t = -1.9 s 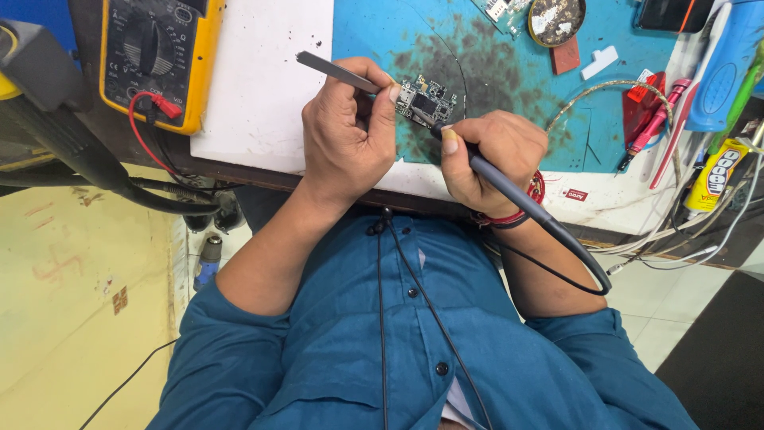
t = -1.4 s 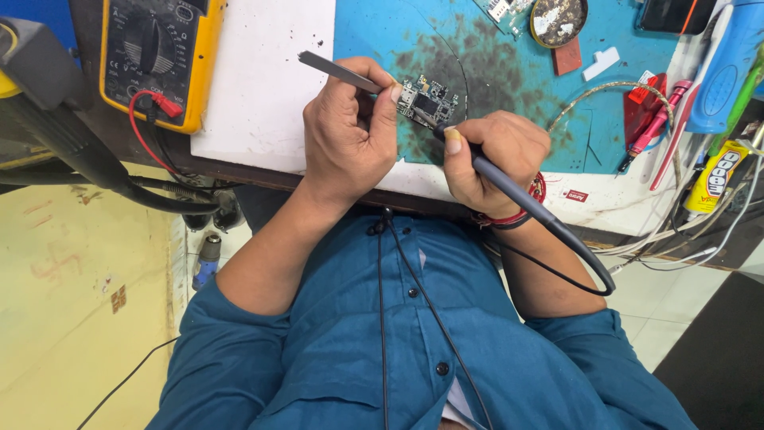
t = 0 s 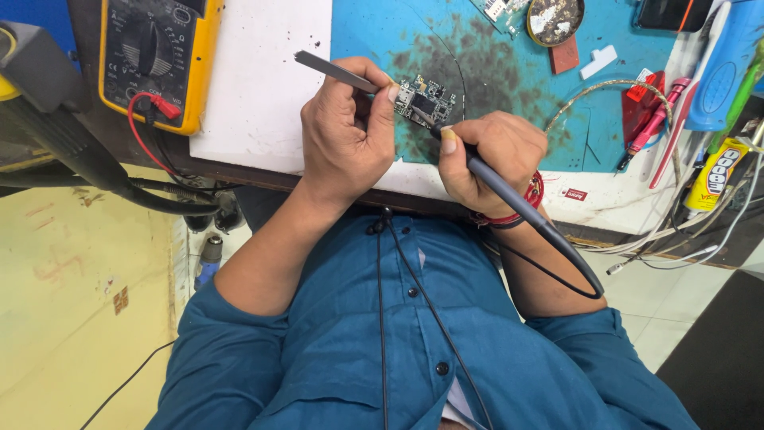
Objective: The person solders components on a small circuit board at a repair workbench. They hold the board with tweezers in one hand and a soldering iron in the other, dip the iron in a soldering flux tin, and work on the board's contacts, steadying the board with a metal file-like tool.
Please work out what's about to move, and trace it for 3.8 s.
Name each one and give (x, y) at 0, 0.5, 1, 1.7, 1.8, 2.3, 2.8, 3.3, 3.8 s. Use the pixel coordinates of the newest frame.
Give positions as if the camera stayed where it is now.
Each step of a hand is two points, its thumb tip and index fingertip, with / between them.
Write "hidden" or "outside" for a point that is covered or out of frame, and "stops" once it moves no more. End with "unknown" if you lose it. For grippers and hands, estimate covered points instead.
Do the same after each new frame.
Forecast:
grey soldering iron: (489, 176) (488, 174) (489, 174) (489, 174) (490, 174) (492, 174) (491, 174) (488, 175) (453, 142)
right hand: (448, 129)/(456, 137) (446, 129)/(454, 136) (446, 129)/(456, 137) (447, 130)/(455, 135) (447, 128)/(456, 135) (448, 128)/(456, 134) (446, 127)/(457, 133) (445, 129)/(453, 134) (427, 122)/(440, 85)

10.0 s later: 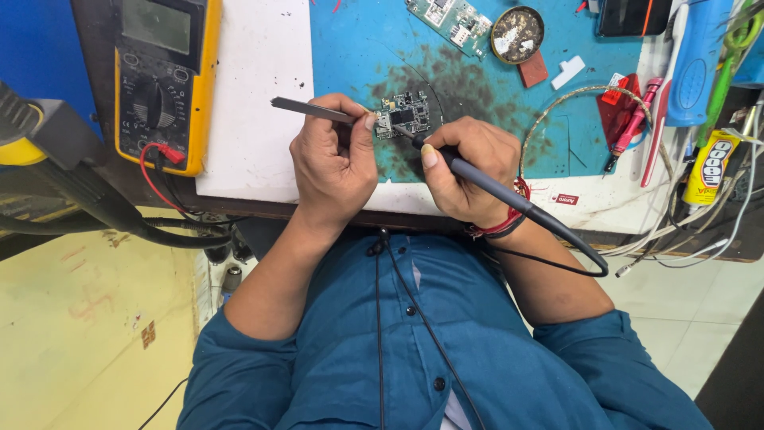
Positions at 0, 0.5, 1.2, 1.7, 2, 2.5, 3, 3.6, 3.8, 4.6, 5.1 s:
grey soldering iron: (481, 179) (482, 179) (482, 182) (481, 180) (482, 182) (486, 181) (490, 182) (489, 182) (490, 183) (494, 184) (499, 187)
right hand: (427, 146)/(435, 148) (429, 145)/(435, 147) (428, 149)/(436, 150) (428, 148)/(437, 150) (430, 149)/(439, 150) (434, 145)/(442, 149) (437, 145)/(445, 149) (436, 147)/(444, 151) (436, 148)/(444, 152) (439, 150)/(449, 153) (444, 153)/(454, 158)

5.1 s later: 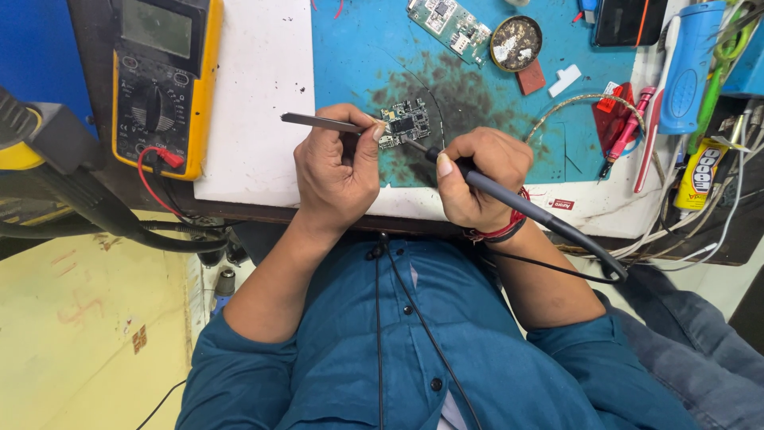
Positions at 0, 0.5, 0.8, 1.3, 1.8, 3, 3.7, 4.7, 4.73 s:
grey soldering iron: (497, 190) (498, 191) (498, 190) (486, 189) (489, 190) (485, 191) (478, 160) (488, 188) (488, 188)
right hand: (443, 156)/(452, 161) (443, 157)/(454, 162) (444, 156)/(455, 161) (434, 154)/(444, 157) (434, 155)/(445, 158) (433, 157)/(443, 160) (447, 130)/(465, 115) (432, 151)/(442, 154) (432, 151)/(442, 155)

